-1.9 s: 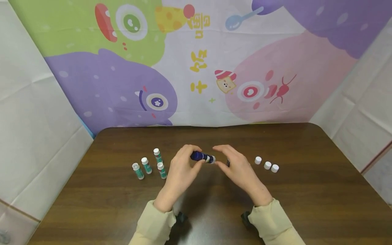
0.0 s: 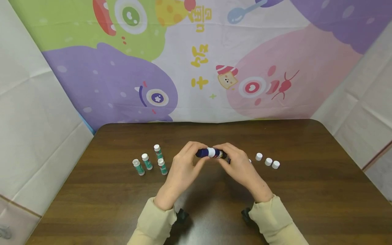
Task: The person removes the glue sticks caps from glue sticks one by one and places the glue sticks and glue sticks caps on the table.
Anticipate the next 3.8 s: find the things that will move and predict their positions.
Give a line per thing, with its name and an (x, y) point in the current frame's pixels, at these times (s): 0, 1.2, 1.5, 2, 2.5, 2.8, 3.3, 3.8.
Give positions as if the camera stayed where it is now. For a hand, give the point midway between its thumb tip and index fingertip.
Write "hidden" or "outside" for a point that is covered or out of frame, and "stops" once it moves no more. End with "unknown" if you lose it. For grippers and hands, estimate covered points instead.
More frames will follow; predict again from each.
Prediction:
dark blue glue stick: (217, 154) (215, 152) (210, 159) (212, 165) stops
dark blue glue stick cap: (202, 152) (200, 158) (200, 164) (200, 167) (202, 172) stops
left hand: (205, 151) (203, 156) (202, 164) (201, 166) (203, 170) (201, 171) stops
right hand: (212, 152) (210, 152) (207, 159) (209, 163) stops

